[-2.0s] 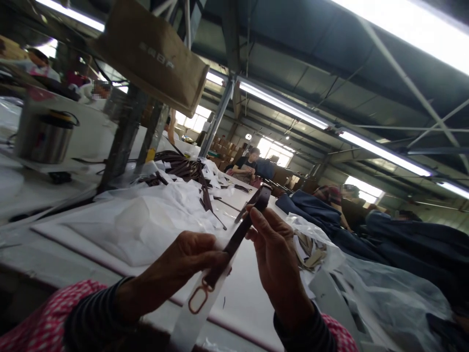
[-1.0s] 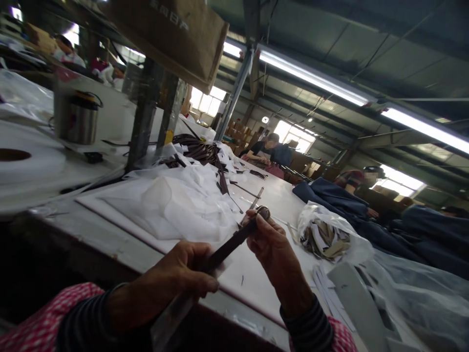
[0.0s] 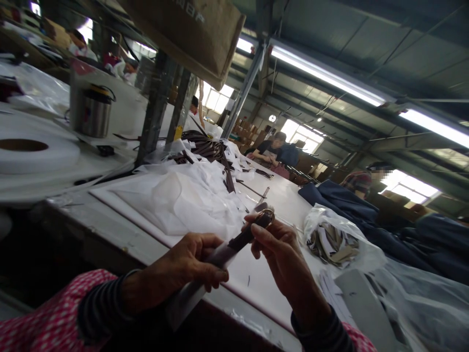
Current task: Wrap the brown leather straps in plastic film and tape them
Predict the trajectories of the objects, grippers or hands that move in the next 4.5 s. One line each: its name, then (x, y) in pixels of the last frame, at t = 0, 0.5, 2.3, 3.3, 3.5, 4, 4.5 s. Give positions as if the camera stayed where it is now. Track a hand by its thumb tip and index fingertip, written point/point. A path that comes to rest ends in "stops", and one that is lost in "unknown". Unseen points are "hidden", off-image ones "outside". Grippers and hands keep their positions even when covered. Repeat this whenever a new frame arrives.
brown leather strap with metal rings: (236, 245) (247, 258) (230, 241) (242, 218) (240, 223) (249, 250) (244, 243)
translucent plastic film sleeve: (193, 290) (195, 297) (177, 278) (187, 287) (209, 245) (202, 293) (192, 301)
left hand: (229, 278)/(231, 260) (229, 289)/(237, 265) (198, 282)/(200, 287) (233, 253)/(226, 261) (232, 247)/(224, 245) (237, 290)/(238, 277) (249, 262)/(247, 267)
right hand: (253, 227)/(248, 221) (261, 253)/(252, 245) (255, 200)/(242, 211) (252, 204)/(250, 200) (253, 206)/(254, 207) (257, 236)/(255, 231) (252, 227)/(242, 226)

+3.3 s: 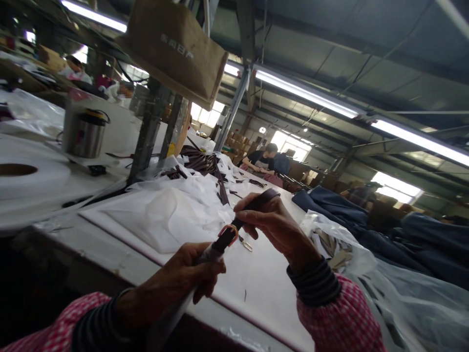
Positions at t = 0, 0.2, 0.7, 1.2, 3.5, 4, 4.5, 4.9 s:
brown leather strap with metal rings: (232, 231) (231, 235) (240, 262) (235, 255) (254, 174) (261, 178) (289, 166) (302, 173)
translucent plastic film sleeve: (180, 305) (202, 260) (195, 311) (185, 320) hidden (244, 223) (238, 238) (260, 224)
left hand: (225, 266)/(219, 275) (225, 260)/(218, 259) (230, 304)/(232, 291) (240, 274)/(239, 280) unknown
right hand: (240, 216)/(238, 213) (241, 218)/(242, 219) (246, 247)/(245, 242) (241, 238)/(232, 239) (298, 132)/(267, 140) (350, 108)/(325, 116) (364, 106)/(350, 122) (463, 35)/(424, 67)

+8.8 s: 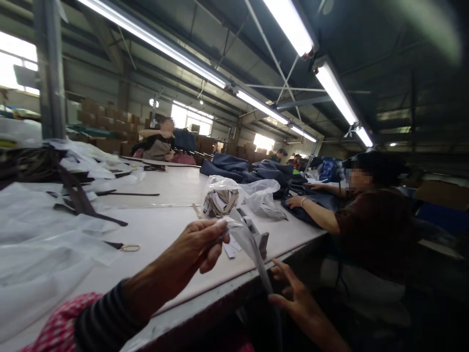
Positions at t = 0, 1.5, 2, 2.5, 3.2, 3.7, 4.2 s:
brown leather strap with metal rings: (251, 249) (224, 285) (221, 254) (238, 301) (228, 234) (230, 253) (211, 183)
translucent plastic film sleeve: (251, 249) (225, 284) (224, 252) (237, 300) (229, 232) (233, 250) (213, 187)
left hand: (229, 221)/(228, 244) (228, 287)/(223, 310) (220, 285)/(230, 265) (244, 283)/(245, 323) (235, 249)/(229, 255) (238, 237)/(233, 278) (205, 154)/(219, 166)

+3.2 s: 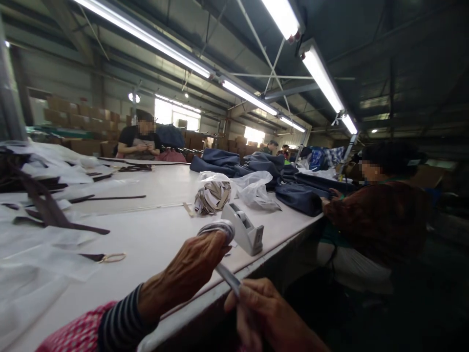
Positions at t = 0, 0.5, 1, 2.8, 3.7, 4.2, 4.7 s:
brown leather strap with metal rings: (219, 233) (221, 255) (194, 179) (135, 249) (158, 274) (155, 277) (153, 281)
translucent plastic film sleeve: (221, 231) (225, 251) (196, 183) (137, 243) (159, 276) (155, 280) (152, 286)
left hand: (228, 248)/(221, 255) (228, 238)/(225, 284) (182, 145)/(199, 158) (121, 213)/(129, 256) (151, 297)/(149, 297) (153, 295)/(142, 303) (145, 300)/(152, 292)
right hand: (238, 285)/(228, 313) (247, 249)/(243, 233) (192, 197)/(182, 204) (148, 249)/(155, 254) (171, 297)/(168, 279) (163, 289)/(168, 300) (154, 295)/(162, 287)

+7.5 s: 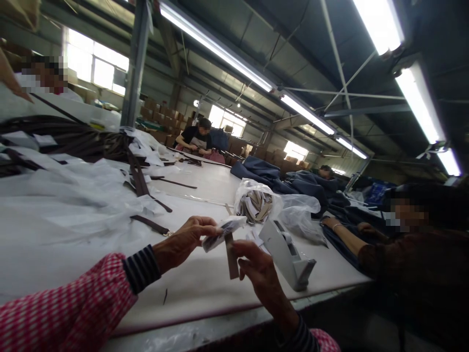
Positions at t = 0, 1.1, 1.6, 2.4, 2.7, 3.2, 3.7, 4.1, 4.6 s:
brown leather strap with metal rings: (221, 234) (220, 259) (218, 263) (219, 261) (218, 259) (218, 253) (213, 242) (219, 245) (218, 244)
translucent plastic film sleeve: (221, 234) (220, 260) (218, 265) (219, 262) (218, 260) (218, 253) (213, 242) (221, 245) (221, 244)
small paper strip: (232, 254) (223, 261) (222, 263) (221, 266) (219, 260) (220, 256) (213, 242) (219, 245) (220, 244)
left hand: (223, 231)/(217, 236) (214, 273)/(224, 275) (222, 277)/(223, 270) (224, 271)/(223, 270) (221, 272)/(224, 274) (221, 260)/(213, 264) unknown
right hand: (239, 260)/(234, 245) (221, 273)/(223, 267) (222, 270)/(221, 272) (225, 264)/(222, 270) (224, 266)/(221, 269) (228, 273)/(218, 262) (225, 262)/(217, 236) (262, 254)/(260, 233) (311, 254)/(309, 259)

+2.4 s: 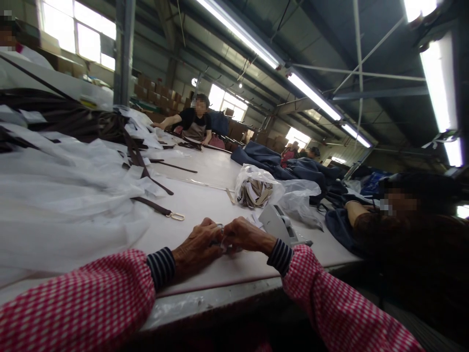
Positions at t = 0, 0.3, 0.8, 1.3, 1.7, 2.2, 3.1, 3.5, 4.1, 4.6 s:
brown leather strap with metal rings: (221, 241) (220, 238) (220, 233) (215, 224) (222, 226) (221, 225) (222, 215) (226, 212) (227, 213) (226, 209)
translucent plastic film sleeve: (221, 242) (220, 239) (220, 233) (215, 224) (224, 226) (223, 225) (224, 215) (227, 211) (227, 213) (226, 209)
small paper strip: (223, 244) (221, 239) (222, 236) (216, 224) (222, 226) (222, 225) (224, 215) (228, 211) (230, 212) (228, 208)
piece of clear tape: hidden hidden hidden hidden hidden (305, 240) (309, 255) (302, 255) (230, 220) (230, 214)
left hand: (226, 249)/(225, 248) (224, 250)/(226, 252) (223, 239)/(215, 243) unknown
right hand: (227, 243)/(224, 249) (226, 245)/(223, 247) (229, 251)/(220, 241) (226, 242)/(219, 218) (262, 235)/(261, 216) (309, 236)/(307, 240) (312, 253)/(315, 259) (300, 253)/(305, 262) (234, 217)/(234, 226) (232, 210)/(231, 219)

